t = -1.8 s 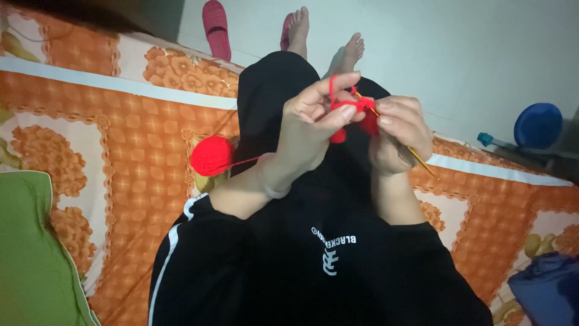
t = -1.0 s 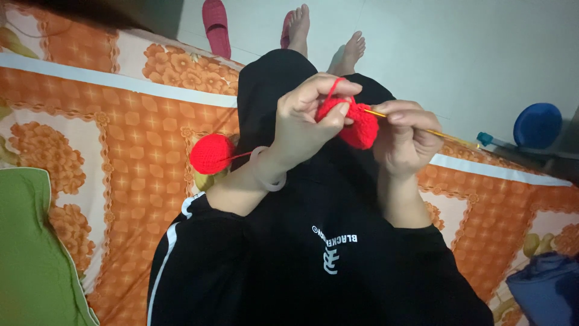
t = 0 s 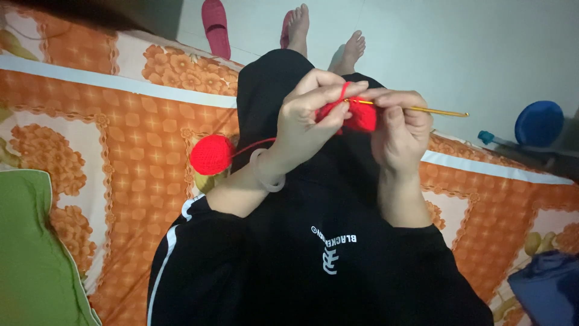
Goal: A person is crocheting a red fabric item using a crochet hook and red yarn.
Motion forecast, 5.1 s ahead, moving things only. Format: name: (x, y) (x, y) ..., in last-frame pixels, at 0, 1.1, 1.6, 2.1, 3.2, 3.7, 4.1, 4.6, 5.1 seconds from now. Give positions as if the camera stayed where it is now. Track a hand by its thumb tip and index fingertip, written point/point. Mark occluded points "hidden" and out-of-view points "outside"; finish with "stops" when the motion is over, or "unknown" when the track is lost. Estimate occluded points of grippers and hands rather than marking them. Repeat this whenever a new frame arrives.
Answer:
gold crochet hook: (407, 108) (421, 102) (433, 99) (461, 129) (411, 142) (396, 162) (395, 183) (384, 193) (369, 194)
red crocheted piece: (351, 116) (373, 130) (385, 131) (408, 171) (370, 169) (349, 178) (344, 177) (342, 177) (337, 178)
left hand: (349, 102)/(358, 81) (332, 113)/(357, 90) (338, 130)/(371, 96) (342, 231)/(402, 194) (331, 172)/(334, 129) (347, 173)/(325, 106) (346, 171)/(327, 114) (346, 165)/(328, 135) (344, 172)/(317, 108)
right hand: (393, 105)/(380, 106) (412, 109)/(405, 106) (431, 103)/(423, 102) (443, 160)/(439, 148) (402, 145)/(394, 145) (382, 163)/(373, 155) (376, 175)/(370, 166) (370, 182)/(366, 171) (352, 188)/(347, 183)

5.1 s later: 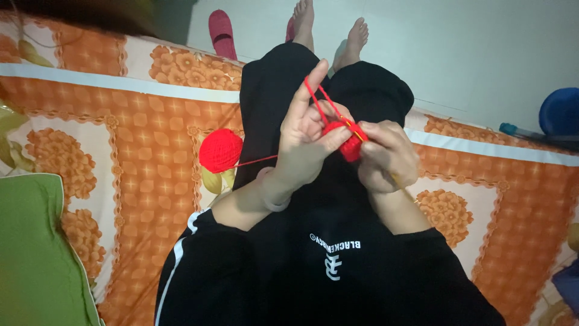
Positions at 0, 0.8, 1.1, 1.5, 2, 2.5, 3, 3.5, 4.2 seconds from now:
gold crochet hook: (381, 159) (408, 150) (414, 152) (421, 143) (420, 117) (390, 122) (402, 116) (403, 115) (412, 121)
red crocheted piece: (344, 140) (338, 134) (336, 136) (333, 138) (333, 139) (330, 129) (350, 133) stops
left hand: (351, 131)/(319, 67) (349, 131)/(328, 64) (345, 133)/(338, 68) (342, 134)/(347, 76) (344, 134)/(353, 80) (346, 122)/(330, 78) (344, 128)/(335, 74) (340, 125)/(339, 78) (338, 132)/(334, 84)
right hand: (362, 153)/(356, 151) (382, 140)/(379, 138) (389, 141)/(382, 142) (396, 138)/(385, 138) (394, 118)/(386, 124) (379, 125)/(367, 117) (389, 116)/(379, 113) (389, 116)/(379, 116) (397, 120)/(384, 122)

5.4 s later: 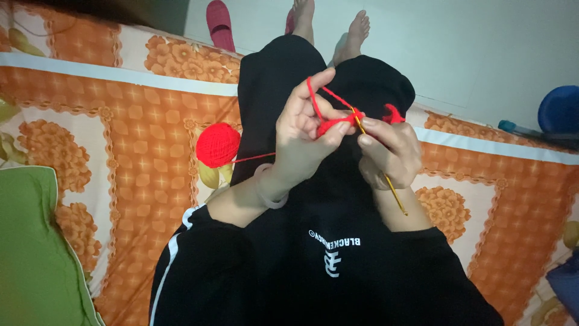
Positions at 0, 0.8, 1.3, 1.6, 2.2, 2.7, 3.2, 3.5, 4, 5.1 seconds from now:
gold crochet hook: (379, 162) (393, 145) (399, 154) (402, 135) (405, 124) (394, 155) (400, 131) (400, 118) (394, 114) (409, 139)
red crocheted piece: (351, 124) (348, 127) (338, 133) (335, 129) (350, 132) (339, 132) (351, 139) (352, 136) (348, 135) (339, 132)
left hand: (350, 126)/(329, 73) (345, 124)/(331, 72) (334, 120)/(322, 73) (338, 119)/(329, 76) (350, 126)/(342, 83) (347, 122)/(336, 84) (349, 125)/(337, 83) (351, 126)/(336, 85) (345, 126)/(336, 89) (345, 122)/(329, 88)
right hand: (355, 137)/(354, 140) (375, 133)/(370, 133) (378, 142)/(370, 141) (390, 127)/(378, 129) (390, 120)/(381, 115) (362, 139)/(367, 129) (381, 122)/(378, 116) (389, 113)/(382, 108) (387, 108)/(378, 106) (391, 131)/(380, 128)

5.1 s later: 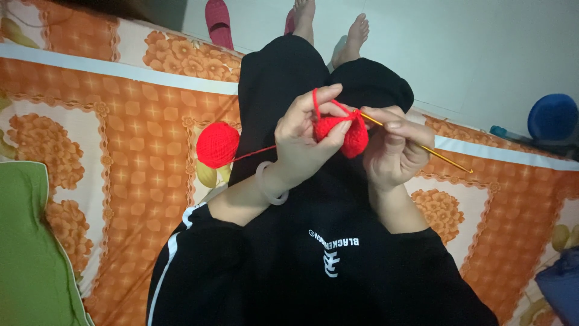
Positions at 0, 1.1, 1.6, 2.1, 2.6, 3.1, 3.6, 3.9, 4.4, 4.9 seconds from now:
gold crochet hook: (414, 141) (402, 116) (397, 107) (398, 113) (406, 107) (425, 117) (416, 145) (410, 162) (390, 167) (395, 157)
red crocheted piece: (345, 133) (351, 135) (355, 138) (352, 135) (351, 137) (346, 136) (342, 132) (348, 133) (350, 134) (334, 129)
left hand: (351, 123)/(337, 88) (351, 124)/(339, 85) (349, 126)/(338, 77) (349, 126)/(337, 77) (344, 125)/(338, 76) (345, 124)/(337, 76) (346, 125)/(338, 82) (352, 131)/(337, 88) (353, 132)/(338, 83) (346, 121)/(337, 90)
right hand: (397, 133)/(386, 130) (398, 117)/(388, 116) (400, 109)/(388, 108) (397, 115)/(383, 112) (402, 108)/(391, 111) (409, 117)/(396, 120) (389, 131)/(377, 133) (385, 148)/(376, 140) (372, 165)/(367, 150) (374, 140)/(364, 137)

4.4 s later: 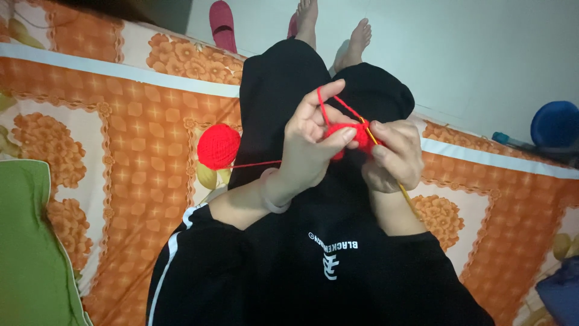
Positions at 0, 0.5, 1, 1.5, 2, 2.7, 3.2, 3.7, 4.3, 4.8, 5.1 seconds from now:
gold crochet hook: (391, 170) (396, 160) (422, 139) (404, 118) (396, 121) (392, 114) (391, 156) (393, 149) (415, 140) (420, 137) (418, 133)
red crocheted piece: (351, 137) (335, 131) (338, 131) (355, 137) (354, 139) (359, 138) (343, 132) (346, 133) (339, 132) (334, 137) (329, 135)
left hand: (355, 135)/(340, 86) (348, 124)/(339, 93) (346, 121)/(339, 85) (350, 123)/(347, 85) (355, 127)/(345, 81) (362, 123)/(350, 83) (357, 120)/(344, 85) (355, 123)/(342, 77) (352, 128)/(347, 82) (346, 134)/(353, 94) (341, 131)/(351, 96)
right hand: (373, 168)/(368, 153) (375, 143)/(366, 140) (404, 134)/(386, 130) (394, 118)/(383, 118) (391, 118)/(379, 115) (387, 114)/(380, 113) (356, 134)/(368, 131) (368, 137)/(374, 133) (389, 130)/(383, 130) (398, 131)/(390, 132) (395, 127)/(386, 129)

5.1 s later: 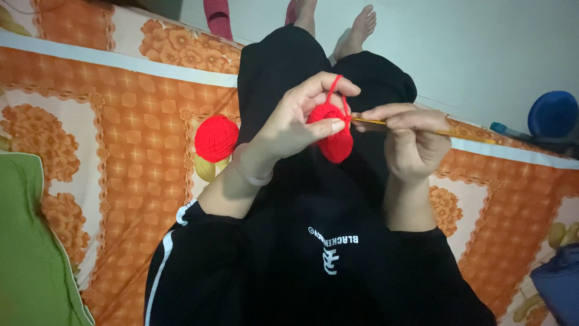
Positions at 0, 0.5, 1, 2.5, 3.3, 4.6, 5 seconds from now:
gold crochet hook: (423, 129) (412, 156) (422, 121) (393, 152) (409, 165) (401, 159) (426, 130)
red crocheted piece: (331, 131) (330, 128) (323, 127) (338, 128) (331, 127) (325, 115) (329, 127)
left hand: (343, 127)/(354, 90) (342, 120)/(351, 88) (340, 120)/(356, 94) (352, 123)/(346, 79) (348, 128)/(358, 90) (352, 120)/(354, 82) (347, 122)/(356, 92)
right hand: (400, 122)/(390, 125) (383, 143)/(376, 140) (392, 117)/(382, 120) (380, 149)/(371, 143) (392, 152)/(375, 145) (367, 135)/(366, 134) (398, 121)/(380, 122)

